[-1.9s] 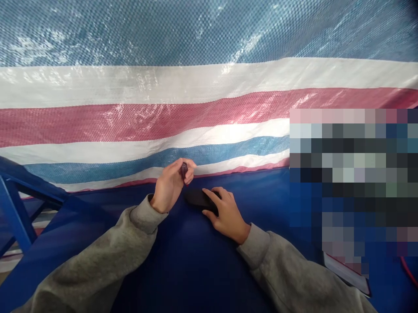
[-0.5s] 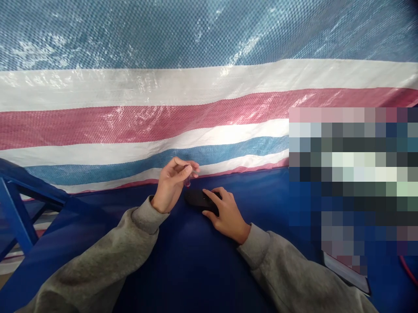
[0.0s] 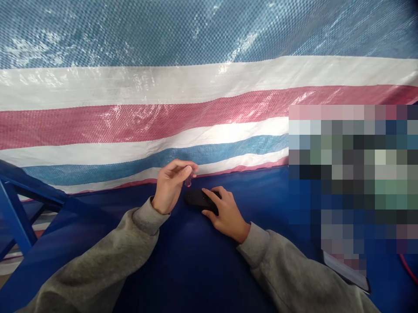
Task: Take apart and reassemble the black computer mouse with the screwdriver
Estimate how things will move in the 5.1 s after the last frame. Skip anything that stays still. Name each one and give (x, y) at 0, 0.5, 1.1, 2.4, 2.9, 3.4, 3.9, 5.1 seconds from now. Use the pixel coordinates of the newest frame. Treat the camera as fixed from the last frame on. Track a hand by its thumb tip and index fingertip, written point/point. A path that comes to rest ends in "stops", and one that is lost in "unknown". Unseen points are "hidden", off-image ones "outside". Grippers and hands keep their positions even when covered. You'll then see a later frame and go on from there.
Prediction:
small red and clear screwdriver: (188, 178) (187, 178) (185, 179) (183, 173) (181, 171) (184, 174) (183, 170) (185, 176)
left hand: (191, 167)/(191, 169) (189, 166)/(191, 168) (189, 166)/(187, 169) (181, 160)/(192, 170) (180, 159)/(189, 165) (187, 164)/(191, 168) (189, 167)/(189, 167) (185, 165)/(188, 168)

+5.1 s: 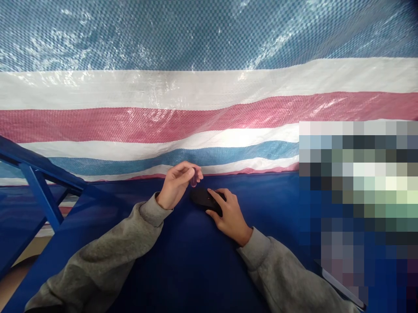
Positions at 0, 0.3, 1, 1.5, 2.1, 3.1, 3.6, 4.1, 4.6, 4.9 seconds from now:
small red and clear screwdriver: (193, 180) (188, 174) (189, 175) (179, 193) (183, 196) (180, 223) stops
black computer mouse body: (207, 200) (207, 200) (207, 200) (207, 199) (205, 199) (204, 204) (205, 208) stops
left hand: (194, 169)/(196, 172) (187, 163)/(196, 169) (193, 167)/(193, 169) (188, 179)/(188, 172) (189, 189)/(192, 179) (202, 207)/(203, 194) (203, 213)/(205, 192) (202, 215)/(205, 194) (202, 214)/(206, 189) (197, 196)/(199, 183)
right hand: (209, 209)/(209, 190) (209, 210)/(208, 190) (209, 209)/(208, 190) (209, 209)/(208, 190) (214, 211)/(207, 189) (215, 208)/(210, 191) (212, 203)/(212, 191) (210, 213)/(207, 194) (211, 208)/(208, 192) (218, 198)/(214, 185)

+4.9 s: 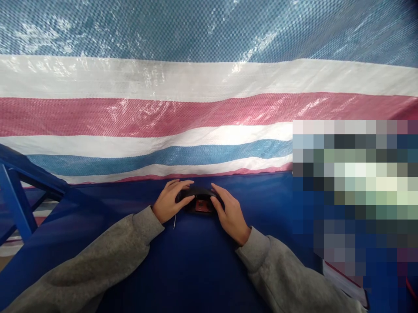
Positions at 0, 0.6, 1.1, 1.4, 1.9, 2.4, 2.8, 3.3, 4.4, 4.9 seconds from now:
left hand: (192, 197)/(194, 184) (189, 190)/(192, 182) (190, 196)/(193, 187) (197, 207)/(198, 197) (197, 208)/(199, 195) (197, 207)/(199, 194) (194, 202)/(197, 199) (192, 202)/(193, 205) (195, 206)/(195, 204) (198, 219)/(197, 213)
right hand: (214, 197)/(210, 184) (215, 199)/(211, 188) (208, 209)/(208, 206) (208, 204)/(209, 200) (207, 206)/(209, 195) (210, 205)/(207, 193) (209, 205)/(205, 193) (208, 207)/(204, 195) (207, 210)/(203, 198) (210, 208)/(206, 205)

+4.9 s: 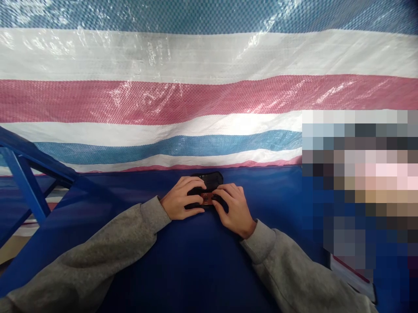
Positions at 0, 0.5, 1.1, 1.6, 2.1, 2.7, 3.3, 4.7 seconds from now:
black mouse top shell: (207, 180) (207, 180) (207, 180) (207, 180) (207, 180) (207, 180) (205, 183) (206, 193)
left hand: (203, 209)/(202, 203) (204, 208)/(202, 207) (204, 209)/(202, 207) (204, 209)/(202, 208) (204, 209)/(201, 208) (202, 205)/(202, 200) (194, 182)/(196, 182) (204, 207)/(206, 174)
right hand: (216, 200)/(212, 196) (214, 199)/(212, 195) (215, 198)/(212, 195) (215, 198)/(212, 196) (215, 198)/(212, 196) (215, 199)/(212, 196) (220, 195)/(216, 185) (208, 205)/(209, 183)

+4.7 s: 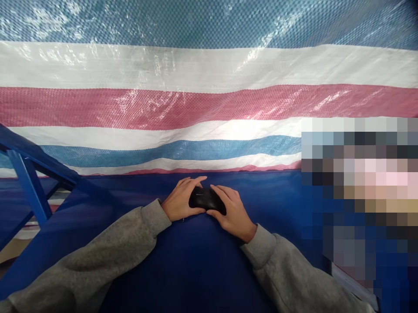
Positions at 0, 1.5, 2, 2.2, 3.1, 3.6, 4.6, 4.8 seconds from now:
small red and clear screwdriver: (184, 220) (184, 220) (184, 197) (181, 194) (192, 188) (191, 188) (188, 182) (186, 161)
black computer mouse body: (207, 205) (206, 198) (206, 197) (206, 196) (205, 194) (205, 194) (210, 198) (208, 197)
left hand: (205, 211)/(206, 178) (201, 192)/(201, 184) (188, 181)/(185, 172) (184, 181)/(186, 176) (186, 177)/(178, 173) (186, 178)/(178, 173) (182, 173)/(173, 168) (183, 154)/(177, 146)
right hand: (209, 209)/(210, 187) (215, 199)/(216, 183) (211, 205)/(205, 189) (211, 206)/(206, 190) (212, 206)/(209, 203) (213, 205)/(209, 205) (212, 204)/(213, 190) (211, 206)/(208, 188)

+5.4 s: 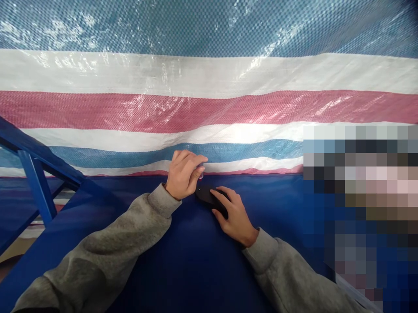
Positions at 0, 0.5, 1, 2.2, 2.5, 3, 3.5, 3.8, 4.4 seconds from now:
left hand: (203, 168)/(208, 161) (205, 173)/(210, 167) (204, 165)/(202, 162) (193, 160)/(203, 175) (194, 161)/(199, 170) (194, 161)/(204, 174) (192, 159)/(203, 174) (195, 161)/(200, 169) (197, 159)/(204, 170)

